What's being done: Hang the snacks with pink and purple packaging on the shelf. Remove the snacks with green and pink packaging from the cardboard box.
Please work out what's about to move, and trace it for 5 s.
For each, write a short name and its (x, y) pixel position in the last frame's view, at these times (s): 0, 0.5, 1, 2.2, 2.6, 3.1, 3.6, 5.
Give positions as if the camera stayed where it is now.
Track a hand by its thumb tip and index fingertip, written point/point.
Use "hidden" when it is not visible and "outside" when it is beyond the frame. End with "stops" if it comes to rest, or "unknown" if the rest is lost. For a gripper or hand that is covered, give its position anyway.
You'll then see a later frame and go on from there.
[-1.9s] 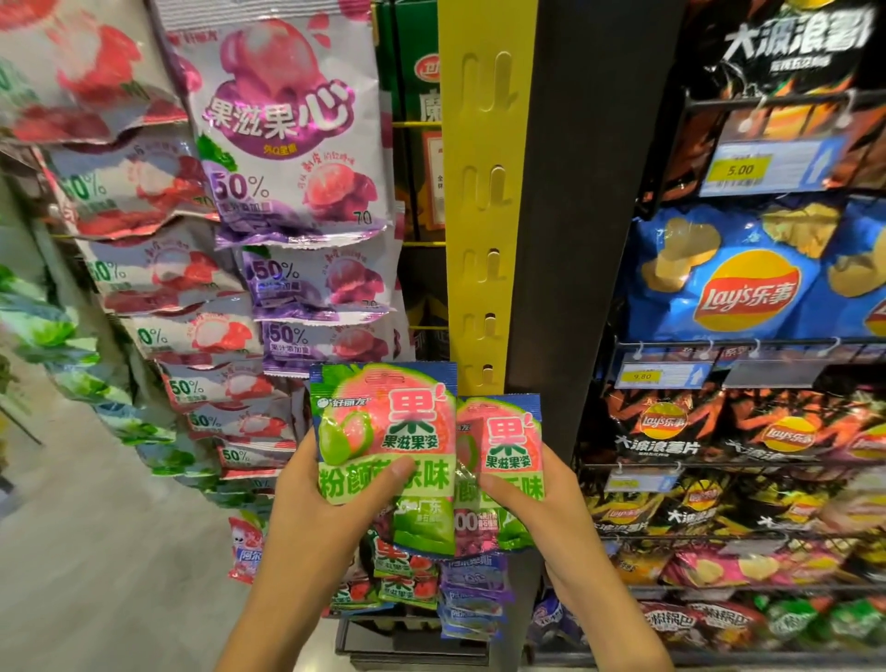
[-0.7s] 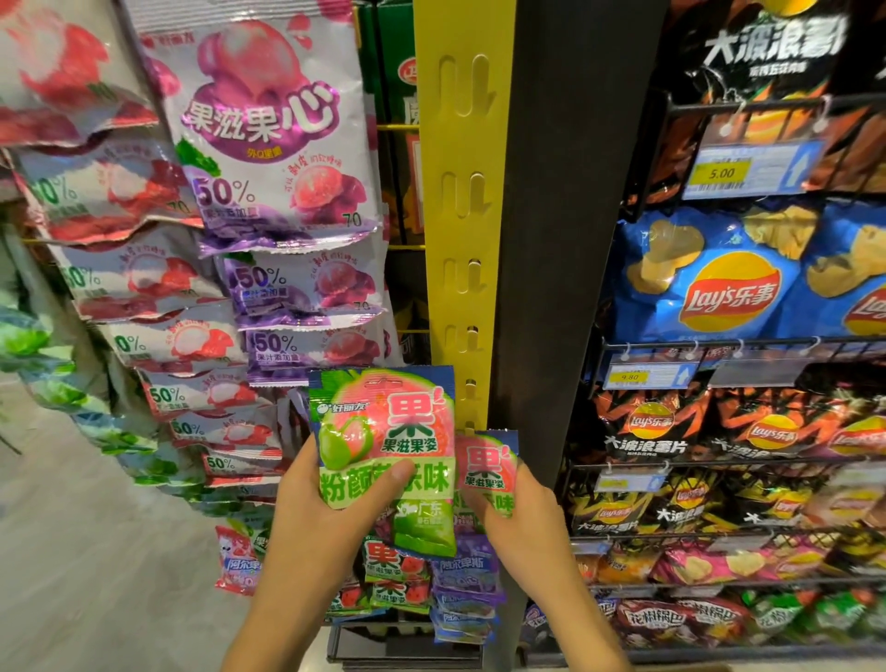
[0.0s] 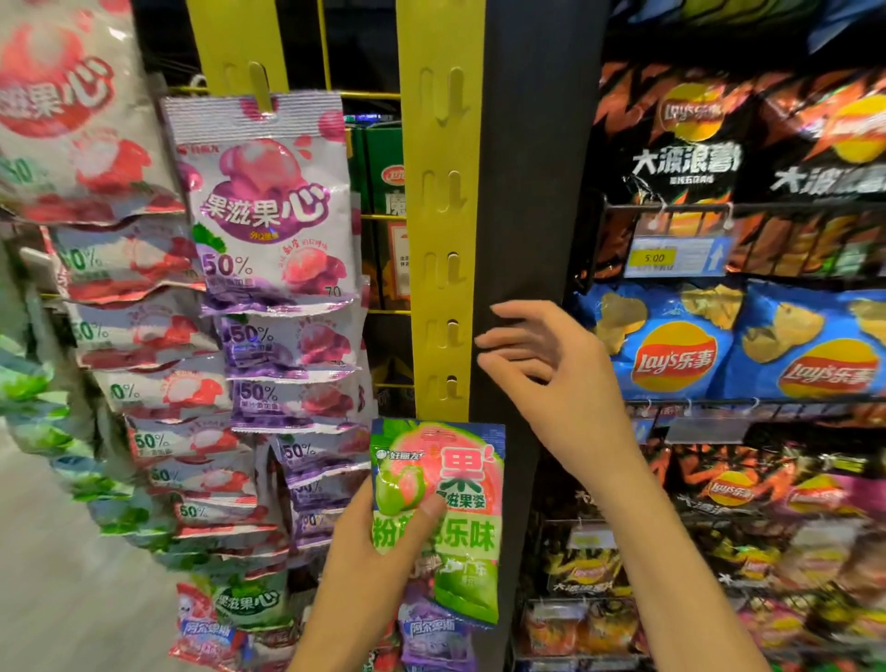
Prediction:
green and pink snack bag: (438, 515) (449, 507) (449, 521) (463, 525) (469, 531) (450, 507) (439, 502) hidden
left hand: (438, 498)/(427, 465) (446, 475)/(440, 462) (443, 483)/(439, 473) (457, 486)/(450, 478) (466, 508)/(462, 493) (453, 517)/(419, 536) (431, 582)/(413, 537) outside
right hand: (482, 357)/(489, 316) (459, 330)/(455, 320) (459, 330)/(457, 321) (478, 333)/(471, 323) (484, 333)/(474, 324) (471, 343)/(464, 340) (479, 527)/(491, 458) outside

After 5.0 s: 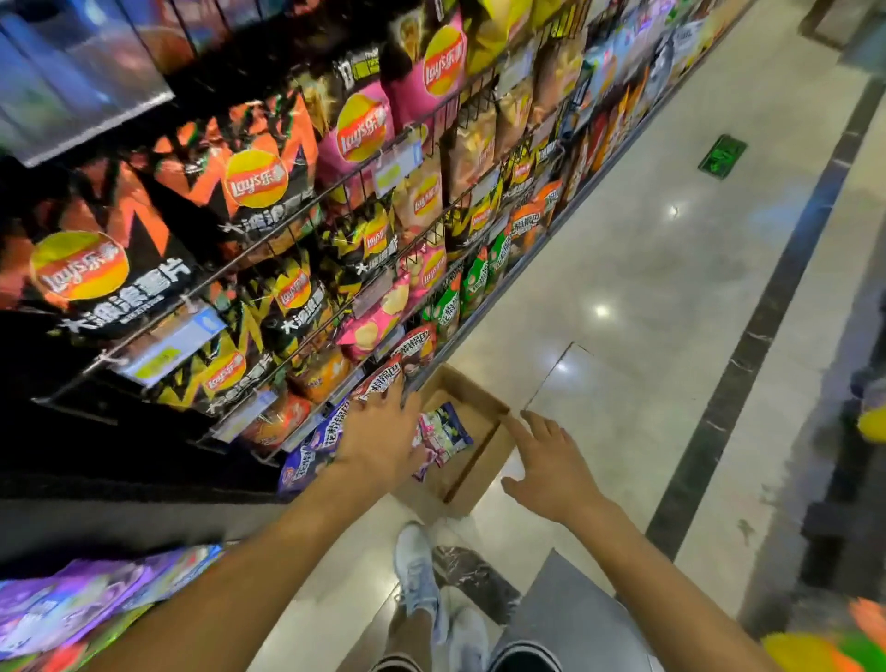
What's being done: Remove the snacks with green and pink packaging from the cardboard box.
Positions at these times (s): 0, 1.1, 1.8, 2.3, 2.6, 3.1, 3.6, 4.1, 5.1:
green and pink snack bag: hidden (454, 448) (471, 436) (468, 434) (465, 432) (473, 416) (490, 415) (391, 417) hidden
green and pink snack bag: hidden (443, 421) (437, 422) (444, 425) (443, 426) (445, 423) (417, 415) (204, 500) hidden
left hand: (425, 440)/(411, 394) (436, 430)/(433, 412) (432, 427)/(429, 412) (435, 428)/(430, 415) (443, 428)/(433, 411) (444, 429)/(437, 424) (415, 434)/(404, 418) (224, 515)/(175, 485) unknown
right hand: (500, 474)/(499, 409) (455, 434)/(454, 422) (467, 423)/(468, 425) (465, 430)/(466, 420) (471, 441)/(468, 425) (478, 423)/(476, 419) (485, 425)/(487, 402) (379, 422)/(369, 367) unknown

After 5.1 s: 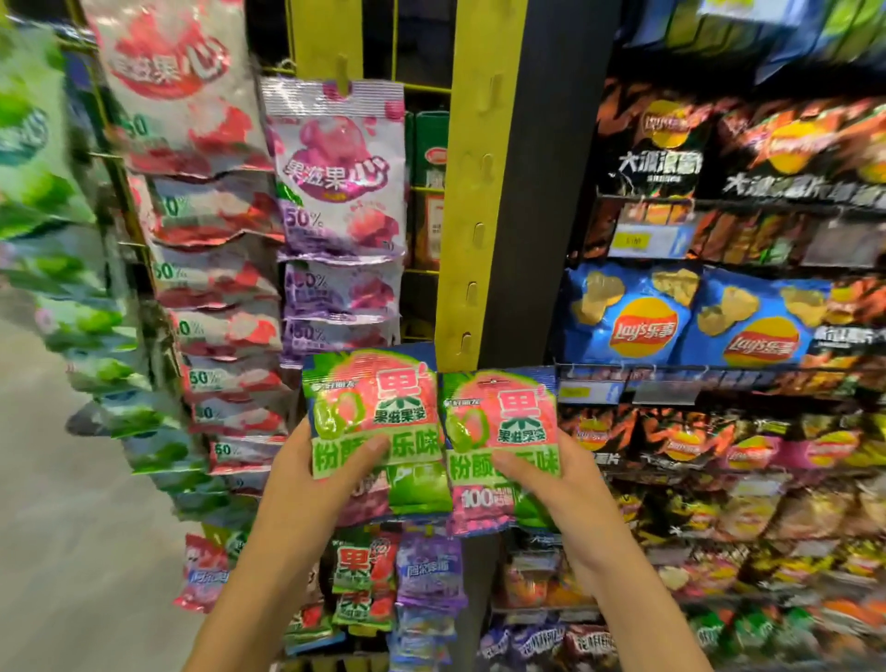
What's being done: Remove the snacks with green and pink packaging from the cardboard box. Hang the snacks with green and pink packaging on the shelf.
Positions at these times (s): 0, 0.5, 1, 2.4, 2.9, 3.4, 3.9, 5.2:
green and pink snack bag: (501, 449) (480, 376) (482, 388) (498, 421) (498, 421) (498, 421) (498, 421) hidden
green and pink snack bag: (377, 431) (361, 379) (383, 381) (475, 345) (473, 350) (465, 366) (458, 359) hidden
left hand: (385, 438)/(371, 409) (373, 383)/(356, 355) (393, 385)/(376, 357) (481, 332)/(476, 317) (476, 339)/(474, 327) (470, 364)/(460, 345) (464, 372)/(445, 363) outside/(741, 612)
right hand: (489, 451)/(493, 419) (472, 384)/(475, 353) (464, 396)/(470, 369) (479, 220)/(481, 212) (478, 218)/(478, 207) (484, 212)/(481, 208) (483, 226)/(481, 217) outside/(817, 648)

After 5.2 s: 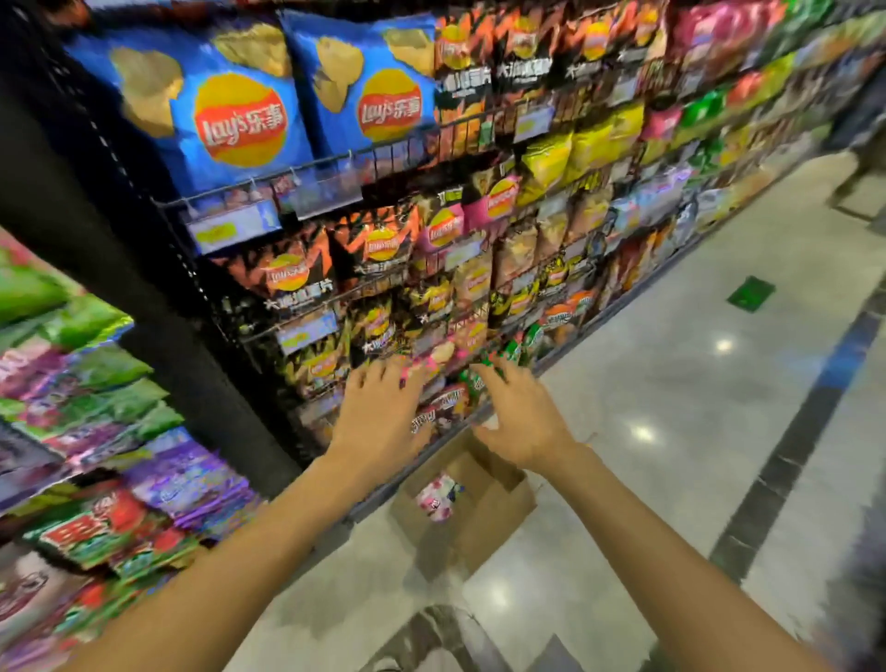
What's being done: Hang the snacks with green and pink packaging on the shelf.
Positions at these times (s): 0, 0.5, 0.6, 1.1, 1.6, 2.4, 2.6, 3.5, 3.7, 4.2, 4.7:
green and pink snack bag: (447, 489) (447, 489) (447, 489) (447, 489) (455, 496) (473, 496) (474, 495) (478, 478) (478, 475) (478, 458) (439, 400)
pink and purple snack bag: (433, 503) (433, 503) (433, 503) (433, 503) (442, 513) (450, 507) (451, 506) (459, 483) (457, 478) (431, 439) (348, 403)
left hand: (434, 417)/(423, 364) (443, 449)/(440, 418) (443, 463)/(443, 432) (443, 509)/(448, 492) (438, 503)/(442, 497) (447, 504)/(443, 489) (451, 503)/(444, 493) (459, 481)/(457, 481) (457, 483)/(455, 479) (424, 457)/(424, 449) (329, 400)/(323, 429)
right hand: (468, 420)/(476, 359) (496, 461)/(498, 424) (486, 484)/(492, 454) (463, 494)/(462, 481) (453, 496)/(454, 492) (475, 485)/(482, 471) (484, 494)/(488, 485) (481, 469)/(479, 469) (478, 463)/(476, 466) (475, 457)/(474, 450) (423, 390)/(430, 369)

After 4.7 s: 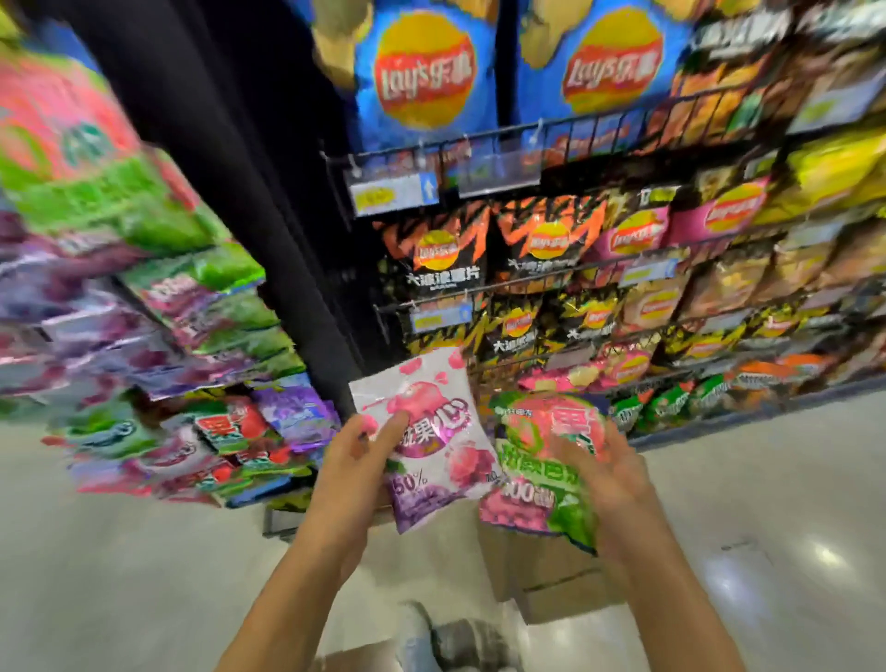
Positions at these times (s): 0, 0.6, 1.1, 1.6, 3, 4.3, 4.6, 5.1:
green and pink snack bag: (545, 464) (155, 304) outside outside outside outside stops
pink and purple snack bag: (426, 436) outside outside outside outside hidden hidden hidden
left hand: (416, 414)/(404, 438) outside outside outside outside unknown
right hand: (528, 444)/(549, 412) (122, 373)/(228, 236) outside outside outside unknown

